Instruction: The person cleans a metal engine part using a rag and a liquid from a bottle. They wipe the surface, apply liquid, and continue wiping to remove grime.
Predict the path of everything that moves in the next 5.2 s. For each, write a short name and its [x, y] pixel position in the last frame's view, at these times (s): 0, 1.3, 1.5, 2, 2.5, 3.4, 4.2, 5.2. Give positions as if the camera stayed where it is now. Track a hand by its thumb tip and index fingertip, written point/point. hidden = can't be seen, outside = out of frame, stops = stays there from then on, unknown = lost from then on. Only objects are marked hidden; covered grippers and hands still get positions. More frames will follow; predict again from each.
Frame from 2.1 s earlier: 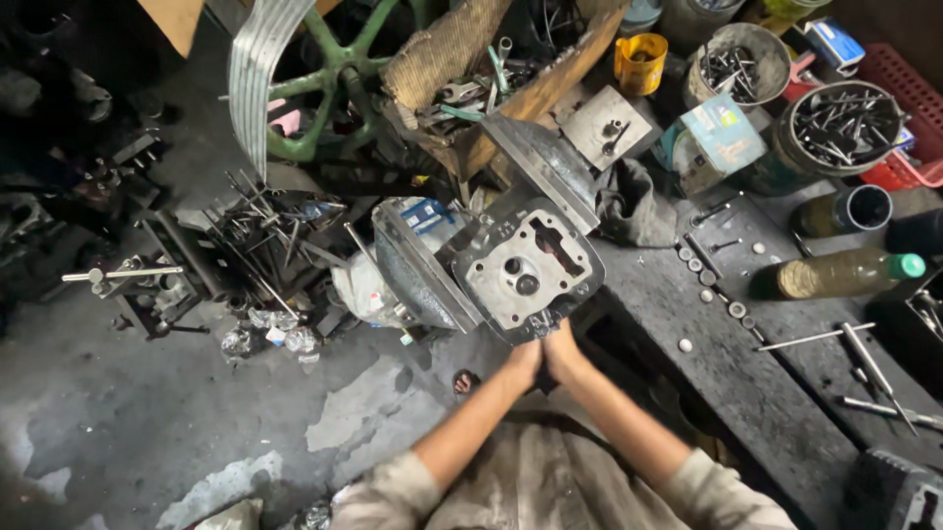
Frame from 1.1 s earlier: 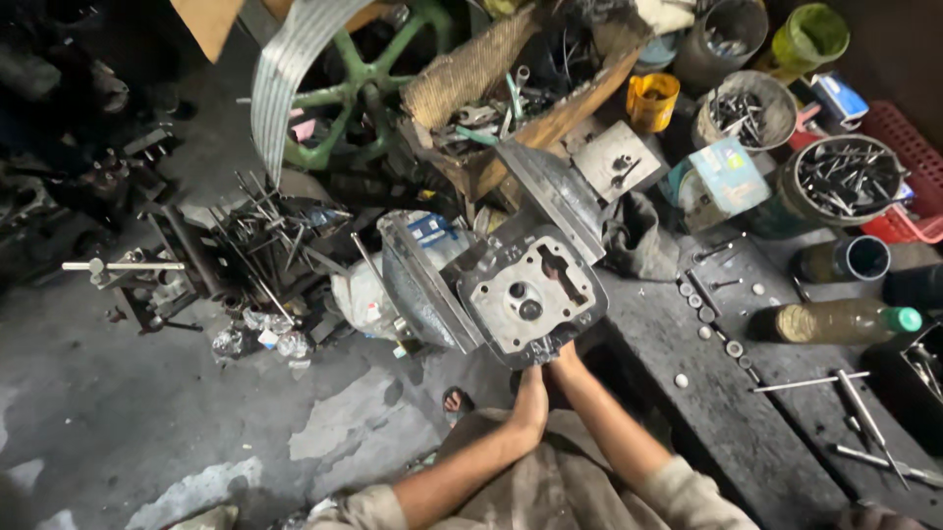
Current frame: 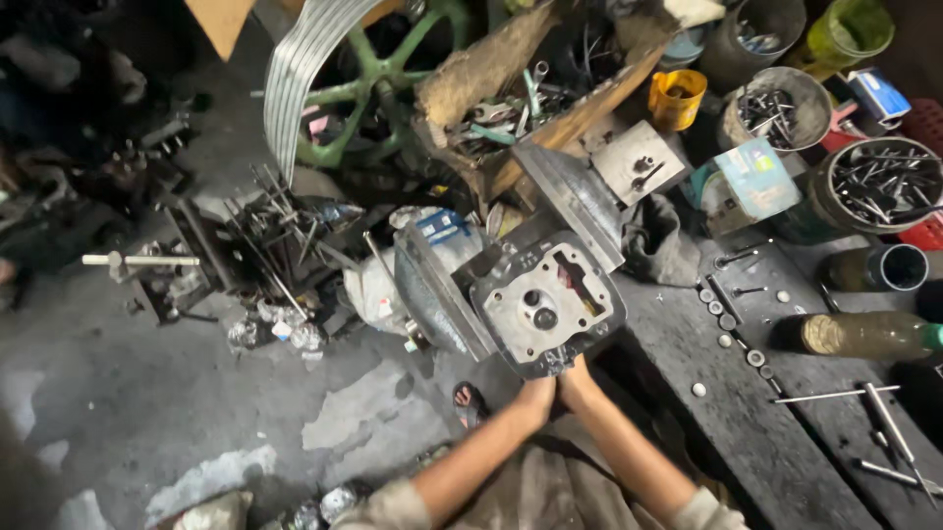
left hand: [547, 345]/[547, 332] [545, 350]/[549, 344] [547, 336]/[557, 334] [546, 340]/[556, 339] [548, 347]/[551, 344] [540, 327]/[550, 323] [541, 333]/[556, 330] [536, 344]/[547, 337]
right hand: [555, 337]/[547, 323] [549, 328]/[542, 312] [562, 335]/[557, 317] [556, 342]/[548, 332] [552, 336]/[548, 320] [551, 314]/[551, 297] [556, 334]/[547, 322] [560, 322]/[544, 319]

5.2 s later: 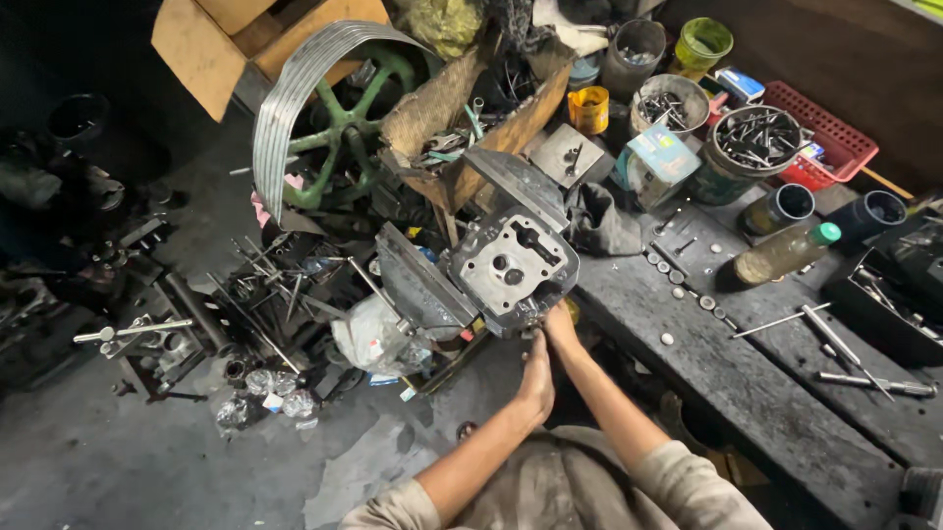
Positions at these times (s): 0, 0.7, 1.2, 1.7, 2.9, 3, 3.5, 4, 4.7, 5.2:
right hand: [545, 299]/[531, 303] [547, 320]/[532, 318] [541, 308]/[531, 304] [540, 303]/[531, 299] [534, 305]/[526, 301] [534, 303]/[527, 298] [534, 306]/[525, 300] [543, 314]/[531, 307] [536, 297]/[531, 291] [537, 305]/[528, 297]

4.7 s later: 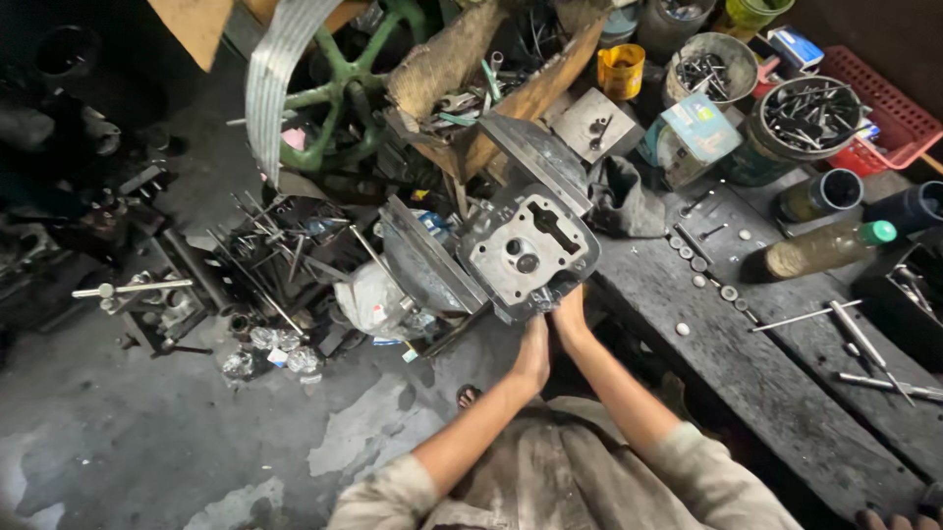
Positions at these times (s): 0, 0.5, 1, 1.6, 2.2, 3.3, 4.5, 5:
left hand: [531, 306]/[537, 298] [539, 300]/[550, 297] [546, 297]/[559, 293] [537, 304]/[536, 294] [539, 301]/[552, 300] [544, 308]/[547, 299] [544, 301]/[553, 299] [553, 316]/[563, 312]
right hand: [548, 278]/[544, 270] [548, 286]/[540, 276] [552, 292]/[547, 279] [542, 276]/[539, 265] [547, 284]/[541, 274] [551, 282]/[546, 273] [555, 294]/[545, 286] [572, 296]/[567, 287]

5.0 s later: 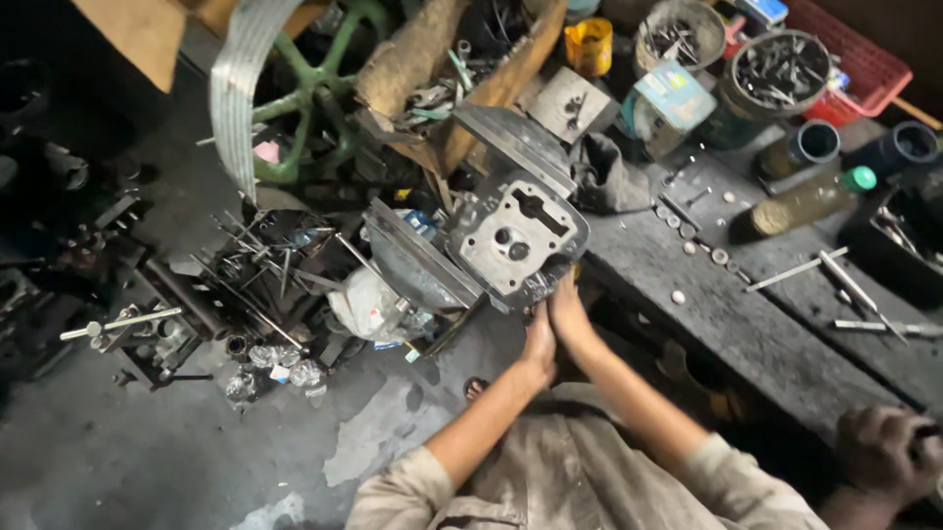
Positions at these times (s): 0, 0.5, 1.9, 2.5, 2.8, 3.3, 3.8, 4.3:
thin metal rod tool: hidden [552, 302] [558, 316] [552, 312] [548, 313] [566, 312] [571, 319] [559, 313]
left hand: [542, 303]/[551, 298] [551, 310]/[575, 301] [553, 323]/[571, 318] [548, 350]/[564, 349] [551, 339]/[563, 340] [568, 331]/[576, 330] [552, 306]/[589, 308] [567, 307]/[598, 284]
right hand: [558, 281]/[552, 272] [561, 285]/[560, 275] [587, 311]/[580, 301] [566, 324]/[561, 327] [563, 326]/[557, 324] [584, 324]/[583, 321] [588, 338]/[594, 327] [603, 294]/[615, 284]

